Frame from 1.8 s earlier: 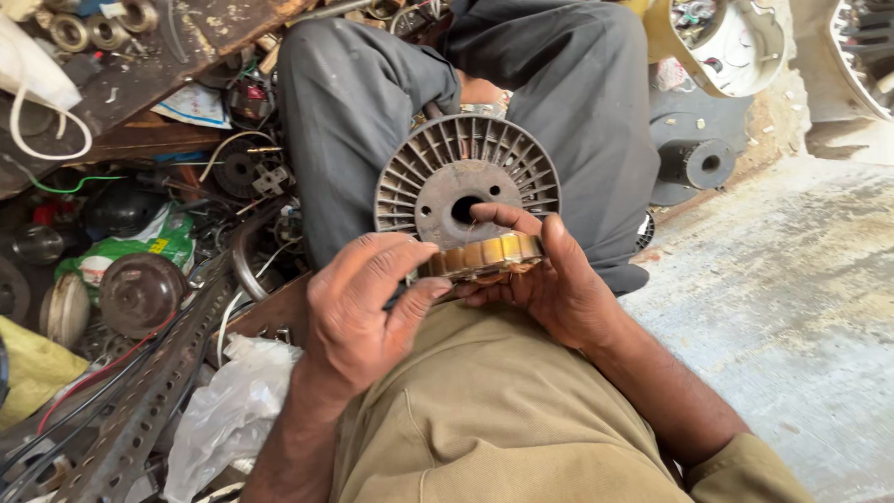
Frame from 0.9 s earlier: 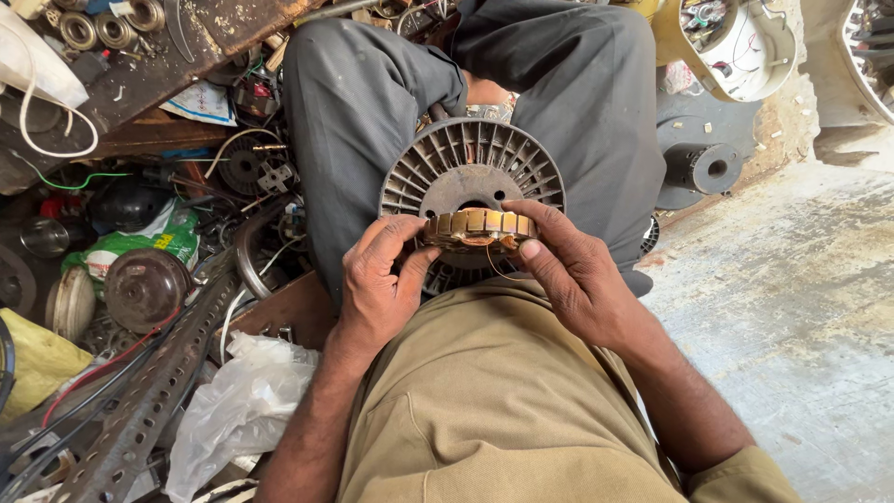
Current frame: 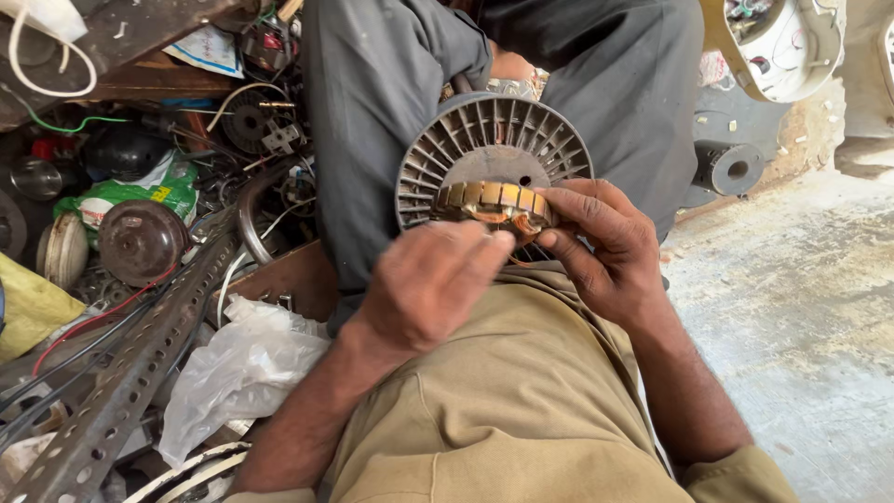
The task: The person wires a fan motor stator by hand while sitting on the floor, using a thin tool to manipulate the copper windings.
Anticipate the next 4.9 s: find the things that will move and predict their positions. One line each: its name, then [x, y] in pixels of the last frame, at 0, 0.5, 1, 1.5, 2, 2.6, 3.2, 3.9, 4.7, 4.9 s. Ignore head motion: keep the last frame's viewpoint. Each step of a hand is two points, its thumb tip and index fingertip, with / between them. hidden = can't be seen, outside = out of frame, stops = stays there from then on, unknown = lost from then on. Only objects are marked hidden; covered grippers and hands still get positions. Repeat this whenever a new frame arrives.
small stator with copper windings and yellow rim: [494, 208] [503, 239] [514, 239] [514, 255] [505, 248] [513, 254] [512, 251] [511, 221] [523, 229] [513, 214]
thin pale stick tool: [441, 248] [444, 267] [448, 287] hidden hidden hidden [477, 257] hidden hidden hidden
left hand: [490, 255]/[494, 233] [461, 260]/[446, 241] [493, 294]/[475, 254] [495, 281]/[491, 247] [489, 305]/[497, 281] [493, 283]/[484, 268] [494, 275]/[515, 229] [474, 225]/[486, 191] [478, 230]/[479, 203] [466, 216]/[468, 187]
right hand: [539, 236]/[540, 194] [547, 245]/[543, 212] [531, 267]/[538, 181] [524, 285]/[524, 226] [518, 280]/[522, 225] [517, 288]/[518, 235] [526, 284]/[527, 229] [536, 259]/[546, 199] [558, 260]/[564, 221] [538, 248]/[546, 200]

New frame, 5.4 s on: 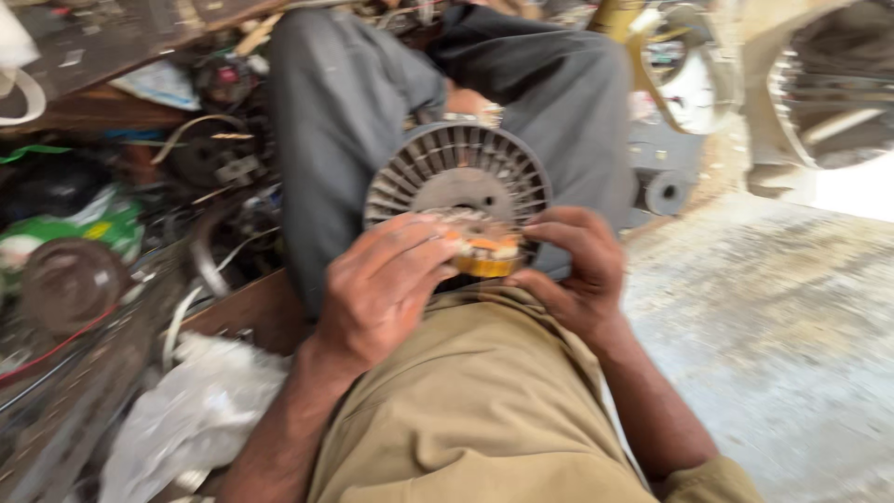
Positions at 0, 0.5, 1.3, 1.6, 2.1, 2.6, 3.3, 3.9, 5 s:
small stator with copper windings and yellow rim: [478, 247] [466, 245] [474, 235] [476, 226] [479, 222] [477, 254] [470, 258] [479, 239] [477, 240]
thin pale stick tool: hidden [401, 247] [408, 252] [411, 254] [417, 251] [407, 273] [394, 303] hidden hidden
left hand: [450, 267]/[446, 238] [432, 254]/[422, 221] [456, 253]/[449, 209] [461, 250]/[449, 200] [455, 248]/[445, 197] [447, 285]/[448, 253] [439, 302]/[436, 261] [445, 243]/[439, 210] [459, 260]/[453, 230]
right hand: [501, 275]/[524, 228] [502, 276]/[515, 233] [502, 263]/[512, 214] [511, 248]/[516, 207] [517, 244]/[521, 207] [508, 294]/[516, 247] [505, 299]/[510, 255] [508, 267]/[518, 230] [550, 190]/[540, 179]

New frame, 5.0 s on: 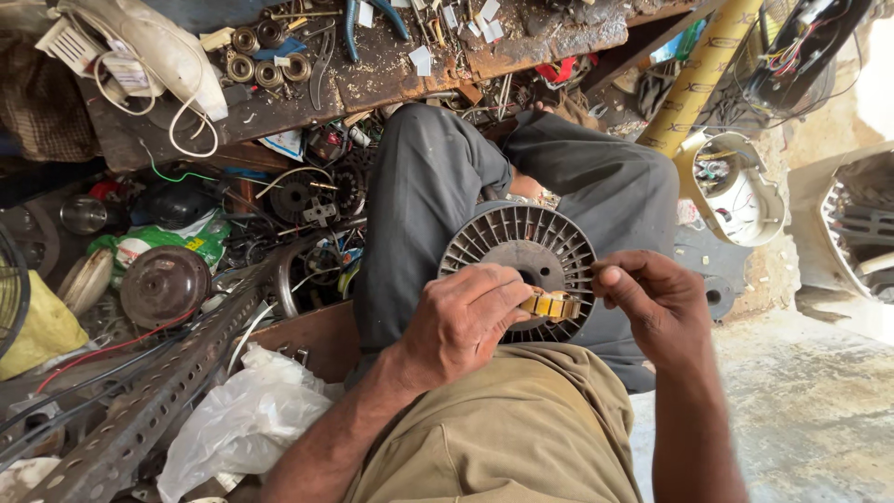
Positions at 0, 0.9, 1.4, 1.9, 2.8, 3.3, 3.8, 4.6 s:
small stator with copper windings and yellow rim: [542, 302] [525, 278] [522, 290] [522, 290] [526, 295] [511, 291] [503, 290] [495, 290]
left hand: [525, 315]/[527, 288] [511, 336]/[521, 318] [403, 180]/[411, 155] [518, 174]/[534, 158] [575, 324]/[588, 314] [579, 327]/[591, 315] [573, 328]/[585, 313] [570, 337]/[568, 331]
right hand: [606, 274]/[597, 264] [559, 322]/[573, 272] [593, 307]/[595, 295] [599, 364]/[613, 358] [600, 345]/[611, 326] [594, 339]/[594, 331] [583, 336]/[584, 324] [648, 355]/[647, 347]

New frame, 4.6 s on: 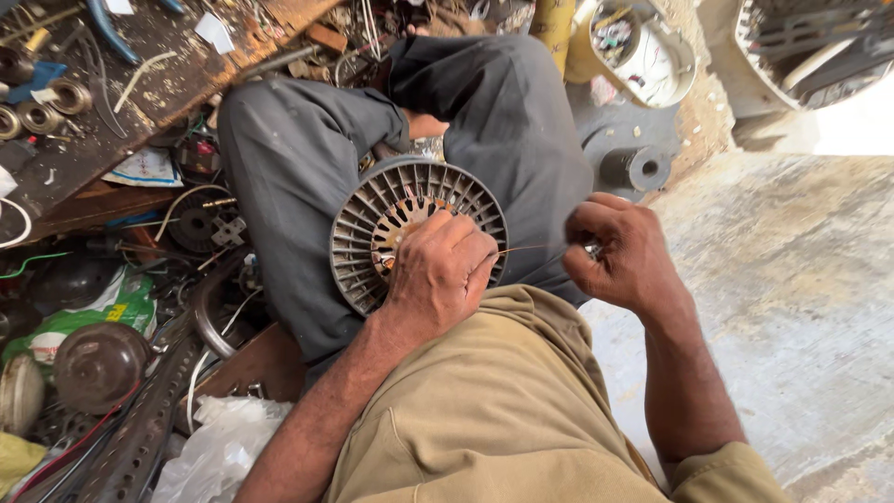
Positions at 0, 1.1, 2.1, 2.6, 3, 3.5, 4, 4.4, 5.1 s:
small stator with copper windings and yellow rim: [415, 238] [461, 265] stops
left hand: [495, 256]/[489, 252] outside [461, 80]/[453, 43] outside unknown
right hand: [582, 239]/[581, 231] [524, 277]/[516, 246] [579, 39]/[587, 2] [500, 127]/[498, 98] [503, 127]/[499, 96] [508, 126]/[504, 93] [508, 124]/[504, 92] [502, 132]/[498, 101] [515, 132]/[510, 105]

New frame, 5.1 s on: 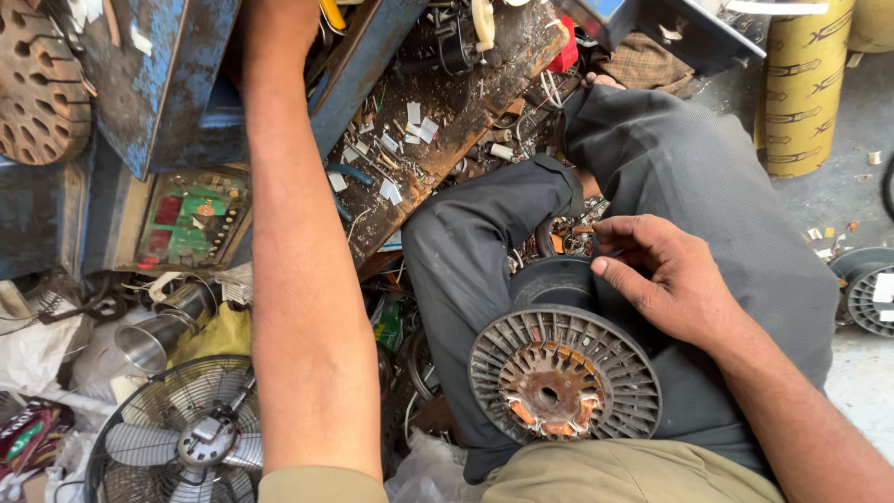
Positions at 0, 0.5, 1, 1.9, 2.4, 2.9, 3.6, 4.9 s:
rusty slotted stator with shaft: [39, 92] [39, 92] [39, 92] [39, 92] hidden hidden [402, 277] hidden
blue metal cabinet door: [668, 31] [668, 31] outside outside stops
right hand: [599, 266]/[600, 229] [611, 269]/[615, 224] [576, 201]/[659, 66] [182, 164]/[111, 105] unknown

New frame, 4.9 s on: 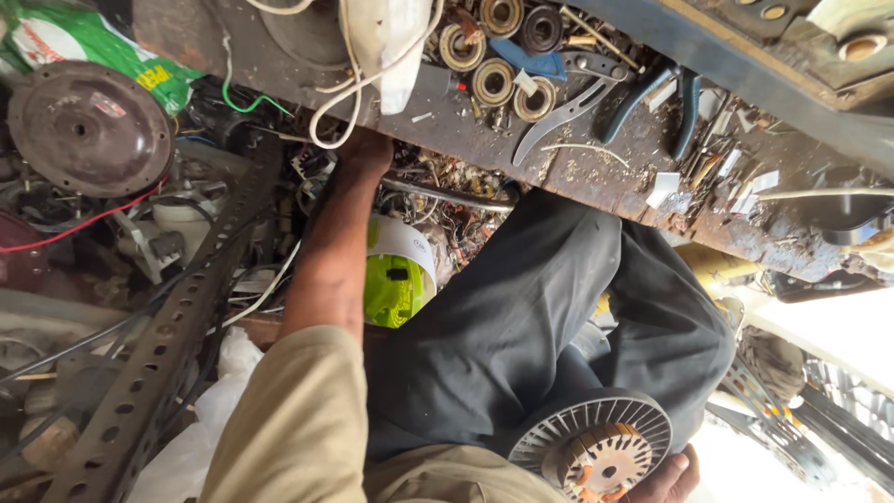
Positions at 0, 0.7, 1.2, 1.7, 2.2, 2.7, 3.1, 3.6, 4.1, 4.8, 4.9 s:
large grey ribbed plastic spool: [590, 444] [590, 444] [590, 444] [590, 444] [559, 449] [563, 426] [564, 434] [550, 431] [543, 433] [562, 456] [561, 456]
rusty slotted stator with shaft: hidden [338, 118] [315, 102] [303, 109] stops
lime green and white plastic housing: [397, 274] [397, 274] [397, 274] [397, 274] [361, 271] [324, 268] [388, 283] hidden hidden hidden hidden
left hand: [399, 128]/[385, 122] [339, 132]/[330, 124] [358, 162]/[343, 140] [384, 225]/[374, 213] [407, 264]/[392, 260] [406, 281]/[382, 267] [395, 273]/[377, 259] [380, 268]/[372, 259] [400, 265]/[399, 254] [588, 455]/[606, 417] [586, 452]/[603, 415]
right hand: [683, 458]/[689, 437] [685, 465]/[686, 440] [677, 463]/[680, 442] [658, 473]/[678, 463] [618, 476]/[629, 444] [637, 422]/[617, 407] [635, 443]/[612, 436] [622, 443]/[604, 430] [613, 438]/[606, 424] [622, 450]/[618, 433] [621, 451]/[618, 434]

